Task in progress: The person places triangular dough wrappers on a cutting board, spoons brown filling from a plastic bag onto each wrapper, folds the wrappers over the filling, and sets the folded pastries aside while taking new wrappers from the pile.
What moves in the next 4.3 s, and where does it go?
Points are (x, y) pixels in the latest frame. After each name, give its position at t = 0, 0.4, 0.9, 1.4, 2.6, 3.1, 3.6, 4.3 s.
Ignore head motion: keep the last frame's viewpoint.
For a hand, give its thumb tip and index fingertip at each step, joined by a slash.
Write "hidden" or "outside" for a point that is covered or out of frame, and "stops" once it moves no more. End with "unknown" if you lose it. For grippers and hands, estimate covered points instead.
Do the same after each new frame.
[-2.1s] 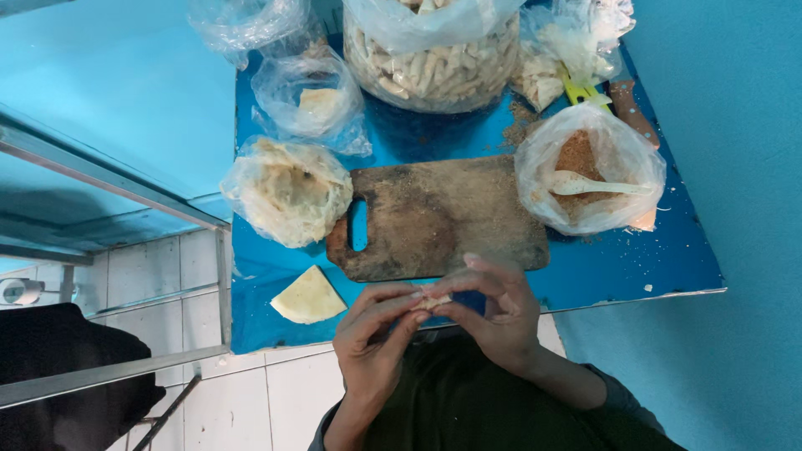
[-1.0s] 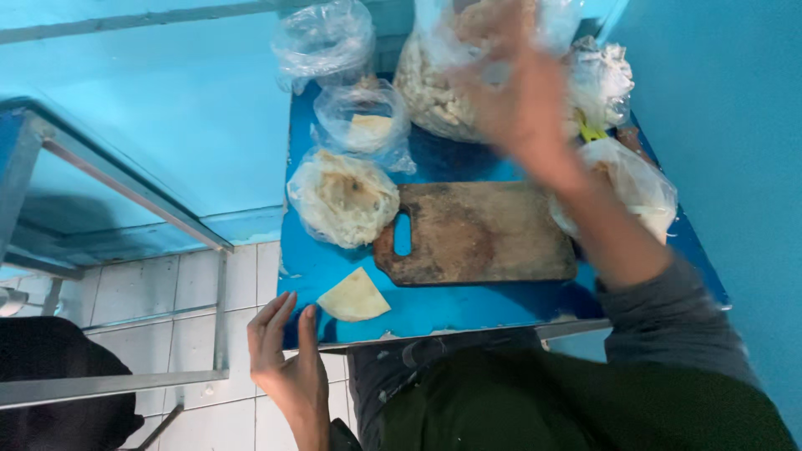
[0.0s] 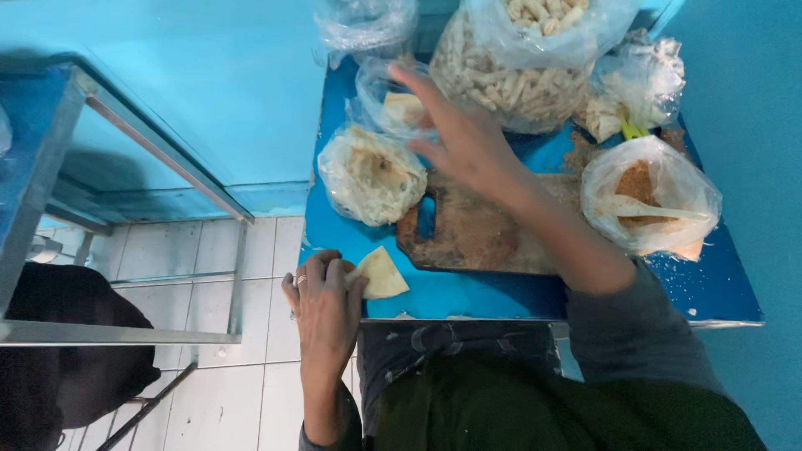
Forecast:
stack of triangular dough wrappers: (378, 276) (386, 282) (418, 269) (414, 283) (360, 264) stops
triangular dough wrapper: hidden hidden hidden hidden (488, 252) (503, 275) (573, 245) (493, 208)
triangular dough wrapper: hidden hidden hidden hidden (436, 262) (460, 293) (407, 286) (451, 282)
left hand: (361, 281)/(349, 272) (363, 267)/(357, 266) (407, 287)/(394, 259) (377, 294)/(385, 264) (410, 274)/(432, 260) (463, 289)/(452, 248) (405, 293)/(387, 261) (428, 293)/(436, 269)
right hand: (414, 148)/(406, 68) (387, 307)/(378, 255) (429, 261)/(441, 223) (480, 251)/(494, 223) (498, 259)/(510, 229) (517, 279)/(516, 247) (582, 249)/(610, 208) (468, 300)/(484, 267)

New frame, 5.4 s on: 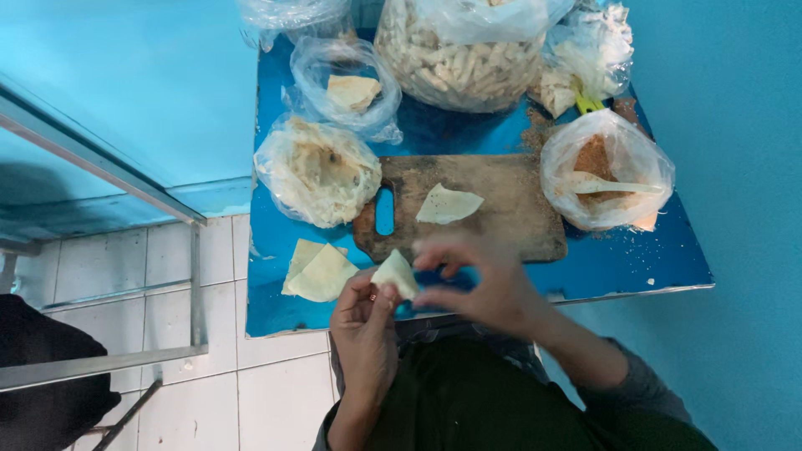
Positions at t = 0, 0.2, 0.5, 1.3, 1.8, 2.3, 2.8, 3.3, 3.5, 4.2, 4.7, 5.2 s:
triangular dough wrapper: (395, 273) (409, 275) (414, 270) (521, 194) (445, 223) (444, 223) (459, 221) stops
triangular dough wrapper: hidden hidden hidden (362, 283) (338, 268) stops
left hand: (388, 286)/(385, 271) (404, 289)/(402, 281) (411, 291)/(409, 283) (336, 294)/(331, 285) (315, 279)/(315, 276) (340, 262)/(323, 242) (453, 248)/(438, 214) (458, 251)/(440, 217) (463, 254)/(443, 219) (470, 249)/(448, 226) (457, 253)/(440, 226) (458, 252)/(440, 226)
right hand: (425, 286)/(428, 248) (431, 276)/(432, 239) (437, 293)/(449, 241) (553, 184)/(583, 164) (436, 260)/(442, 224) (439, 196)/(425, 155) (441, 192)/(427, 145) (457, 179)/(433, 166) (407, 117)/(373, 102) (370, 177)/(378, 180) (495, 185)/(451, 190) (472, 219)/(438, 186)

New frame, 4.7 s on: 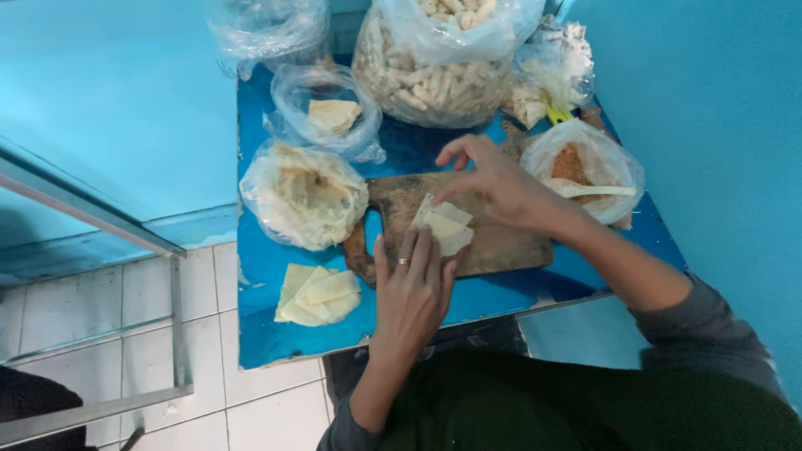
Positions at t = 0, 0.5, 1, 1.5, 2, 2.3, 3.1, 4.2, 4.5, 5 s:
white plastic spoon: (581, 190) (581, 190) (581, 190) (569, 194) (569, 192) (569, 191) (586, 182) (479, 213) (453, 232) (450, 228)
left hand: (449, 265)/(429, 239) (449, 263)/(429, 239) (445, 265)/(427, 242) (409, 273)/(401, 252) (390, 275)/(378, 265) (391, 274)/(379, 266) (399, 270)/(390, 261) (405, 261)/(400, 254) (406, 258)/(405, 255) (411, 256)/(402, 249)
right hand: (480, 195)/(438, 202) (460, 230)/(425, 200) (479, 226)/(453, 195) (586, 192)/(579, 165) (585, 189)/(579, 149) (583, 178)/(594, 167) (604, 170)/(632, 166) (499, 200)/(521, 201) (479, 237)/(479, 231) (488, 253)/(498, 250)

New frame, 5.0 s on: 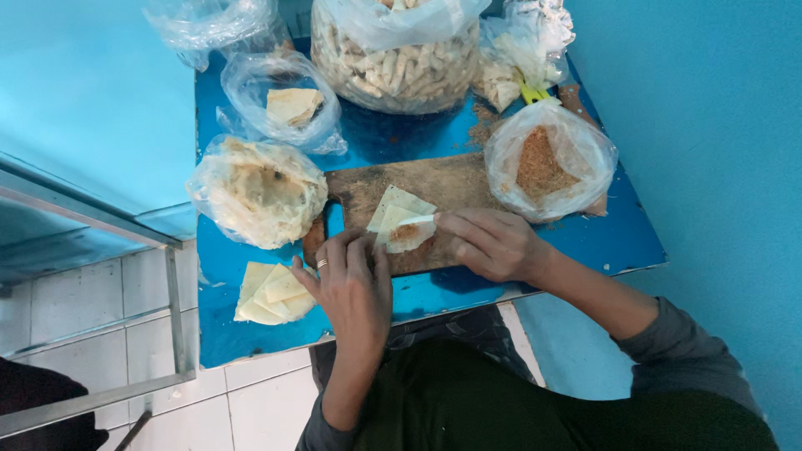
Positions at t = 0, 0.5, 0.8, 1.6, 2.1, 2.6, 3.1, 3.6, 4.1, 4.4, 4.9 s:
triangular dough wrapper: (405, 229) (405, 229) (409, 230) (408, 226) (402, 229) (392, 220) (394, 220) (396, 213) stops
white plastic spoon: (419, 219) (541, 174) (545, 179) stops
left hand: (380, 249)/(371, 242) (382, 248)/(378, 244) (387, 247)/(383, 240) (392, 238)/(390, 218) (390, 255)/(390, 240) (395, 237)/(387, 233) (390, 229)/(387, 226) (385, 221)/(383, 215) stops
right hand: (456, 243)/(467, 241) (564, 169)/(567, 156) (450, 233)/(449, 212) (428, 227)/(432, 202) (415, 235)/(414, 209) (409, 225)/(405, 203) (403, 222)/(399, 199) (407, 223)/(405, 213) (402, 213)/(405, 198) (400, 216)/(401, 203) (403, 212)/(410, 191)

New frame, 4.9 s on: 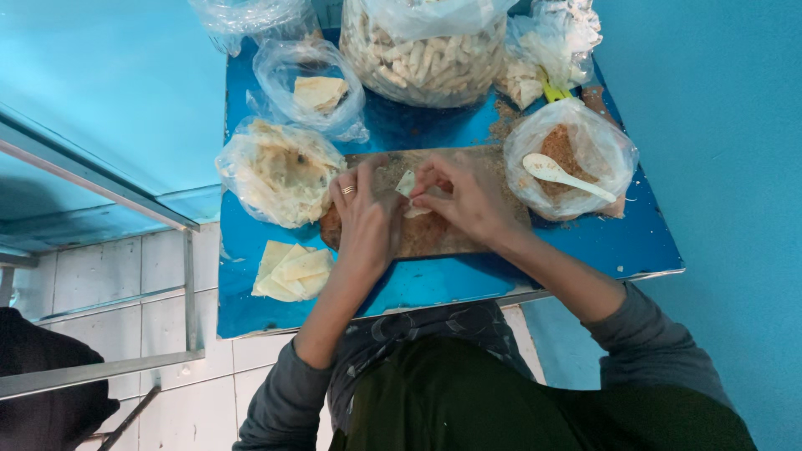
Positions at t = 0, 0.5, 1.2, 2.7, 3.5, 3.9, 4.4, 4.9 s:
white plastic spoon: (561, 175) (561, 175) (561, 175) (561, 175) (565, 180) (569, 177) (503, 175) (432, 194)
left hand: (403, 210)/(400, 206) (403, 210)/(400, 199) (380, 214)/(383, 179) (371, 220)/(358, 206) (374, 209)/(367, 202) (380, 216)/(373, 211) (393, 216)/(382, 204) (387, 212)/(380, 206)
right hand: (417, 203)/(425, 183) (416, 199)/(421, 179) (403, 170)/(400, 155) (554, 35)/(552, 26) (590, 192)/(570, 178) (592, 182)/(588, 169) (531, 183)/(527, 170) (467, 199)/(452, 188)

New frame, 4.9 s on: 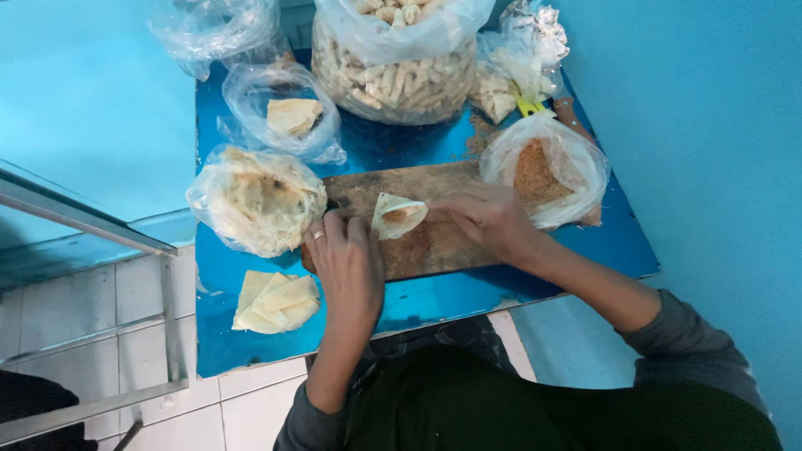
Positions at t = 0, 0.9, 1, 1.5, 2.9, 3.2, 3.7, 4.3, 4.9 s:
white plastic spoon: (415, 212) (526, 185) (538, 177) (546, 195) stops
left hand: (370, 232)/(363, 226) (370, 243)/(371, 228) (371, 240)/(371, 229) (376, 232)/(378, 213) (393, 231)/(392, 226) (390, 235)/(389, 220) (387, 235)/(392, 220) (384, 228)/(385, 216) (382, 217)/(380, 208)
right hand: (450, 213)/(434, 204) (548, 176)/(553, 166) (562, 169)/(557, 162) (442, 213)/(441, 192) (421, 213)/(414, 206) (408, 213)/(402, 200) (411, 211)/(413, 197) (410, 225)/(401, 212) (397, 208)/(399, 201)

